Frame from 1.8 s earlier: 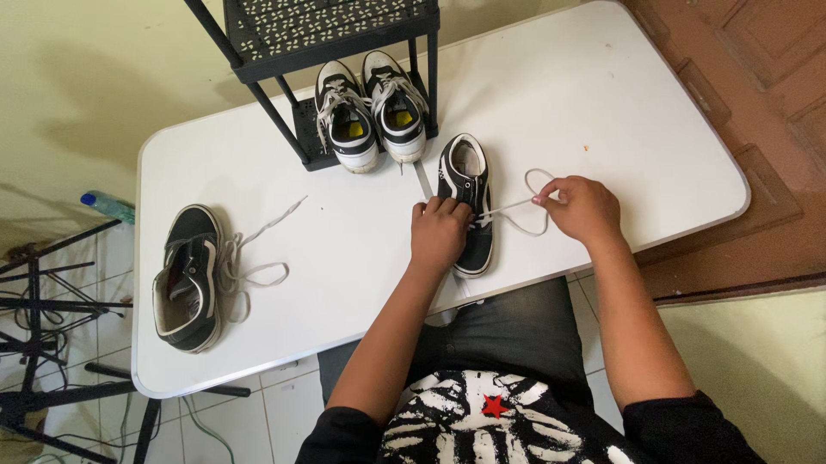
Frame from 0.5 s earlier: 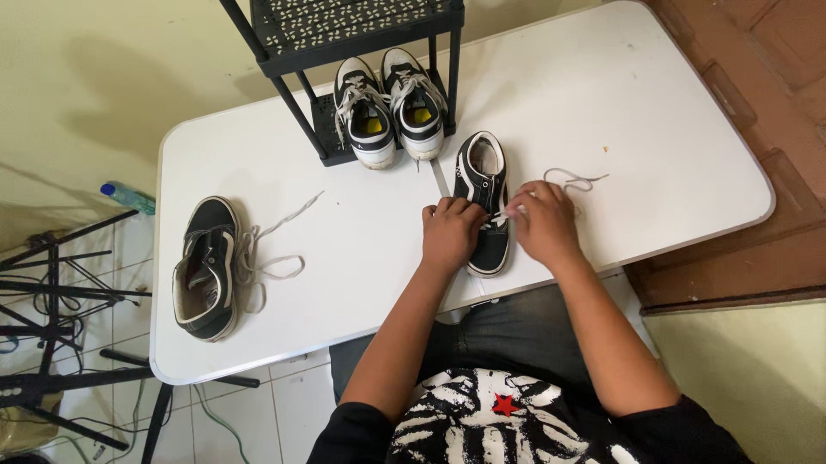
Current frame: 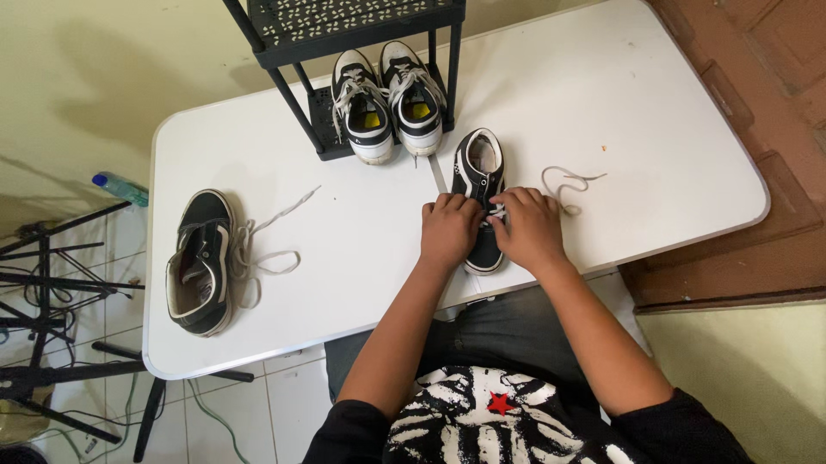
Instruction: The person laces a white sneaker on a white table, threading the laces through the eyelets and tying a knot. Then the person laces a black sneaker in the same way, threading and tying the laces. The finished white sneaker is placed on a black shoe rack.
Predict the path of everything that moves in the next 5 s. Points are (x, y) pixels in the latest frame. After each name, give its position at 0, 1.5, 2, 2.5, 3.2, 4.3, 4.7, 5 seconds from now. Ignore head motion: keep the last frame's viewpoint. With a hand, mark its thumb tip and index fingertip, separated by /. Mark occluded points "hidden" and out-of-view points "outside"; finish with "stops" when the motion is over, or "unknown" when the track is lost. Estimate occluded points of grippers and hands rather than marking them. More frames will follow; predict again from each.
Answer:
right hand: (493, 222)/(494, 205) (508, 224)/(508, 215) (501, 213)/(506, 211) (498, 213)/(502, 209) (497, 213)/(502, 210) (505, 216)/(514, 209) (513, 219)/(511, 204) (516, 224)/(512, 216)

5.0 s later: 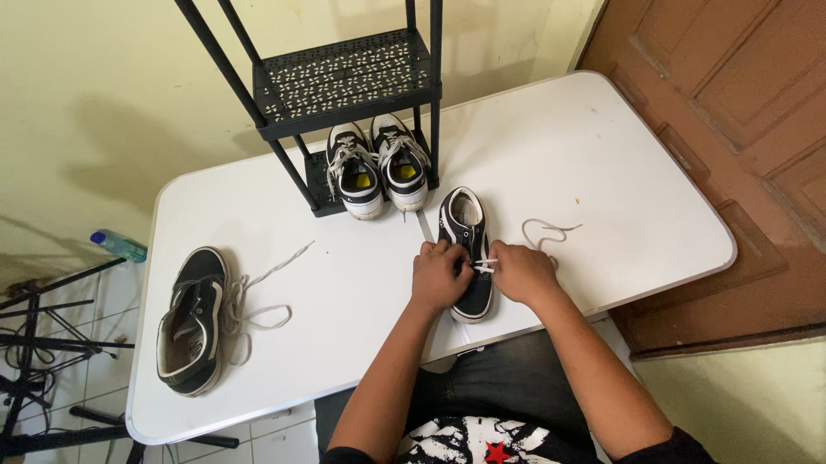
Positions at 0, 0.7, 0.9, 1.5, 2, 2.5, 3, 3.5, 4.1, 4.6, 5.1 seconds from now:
off-white shoelace: (489, 264) (483, 261) (484, 263) (481, 264) (478, 269) (478, 268) (483, 266) (493, 265) (497, 254) (517, 268) (505, 267)
left hand: (467, 268)/(465, 260) (467, 266)/(462, 260) (468, 266)/(463, 260) (467, 267)/(462, 260) (468, 270)/(462, 265) (468, 269)/(462, 263) (469, 266)/(462, 260) (466, 268)/(460, 262) (475, 266)/(474, 269) (465, 276)/(472, 289) (442, 254)/(445, 250)
right hand: (500, 268)/(496, 261) (478, 260)/(480, 257) (474, 266)/(483, 263) (473, 263)/(481, 265) (476, 270)/(481, 269) (479, 271)/(484, 265) (481, 261)/(485, 255) (508, 259)/(506, 255) (505, 256)/(486, 249) (575, 219)/(559, 205) (541, 244)/(538, 247)

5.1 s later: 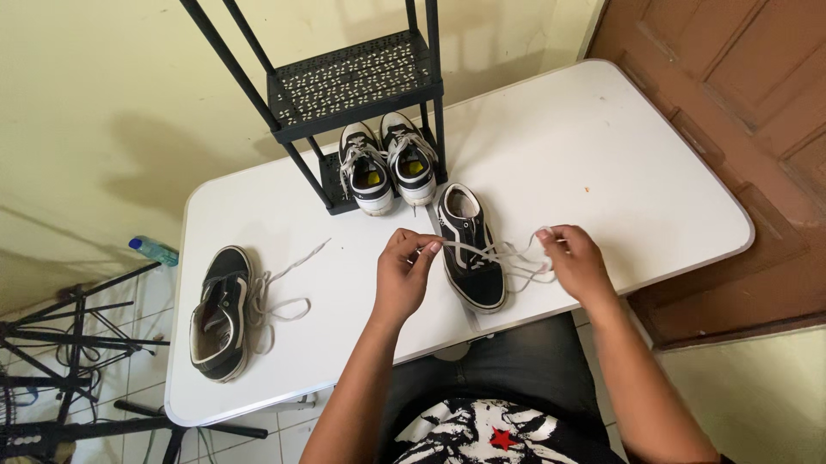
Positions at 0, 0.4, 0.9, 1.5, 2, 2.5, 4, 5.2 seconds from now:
off-white shoelace: (503, 256) (501, 254) (480, 256) (485, 269) (484, 267) (480, 264) (472, 270) (483, 278)
left hand: (439, 244)/(443, 240) (461, 247)/(467, 236) (464, 239)/(464, 234) (451, 246)/(463, 228) (456, 243)/(463, 228) (450, 236)/(454, 228) (453, 236)/(453, 232) (466, 250)/(450, 240)
right hand: (540, 233)/(539, 237) (474, 240)/(471, 224) (479, 246)/(481, 249) (478, 252)/(476, 254) (475, 247)/(476, 245) (473, 236)/(475, 235) (473, 248)/(469, 249) (476, 253)/(475, 248)

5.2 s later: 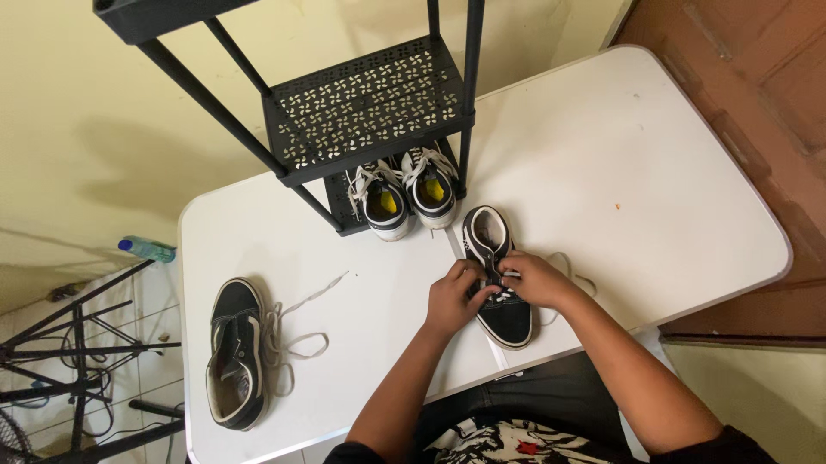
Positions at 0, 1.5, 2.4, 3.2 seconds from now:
off-white shoelace: (505, 291) (503, 289) (498, 293) (480, 288)
left hand: (499, 292)/(481, 280) (495, 294)/(488, 287) (413, 294)/(419, 302) (374, 316)/(356, 298)
right hand: (503, 281)/(502, 274) (507, 282)/(505, 276) (505, 304)/(524, 259) (501, 295)/(524, 285)

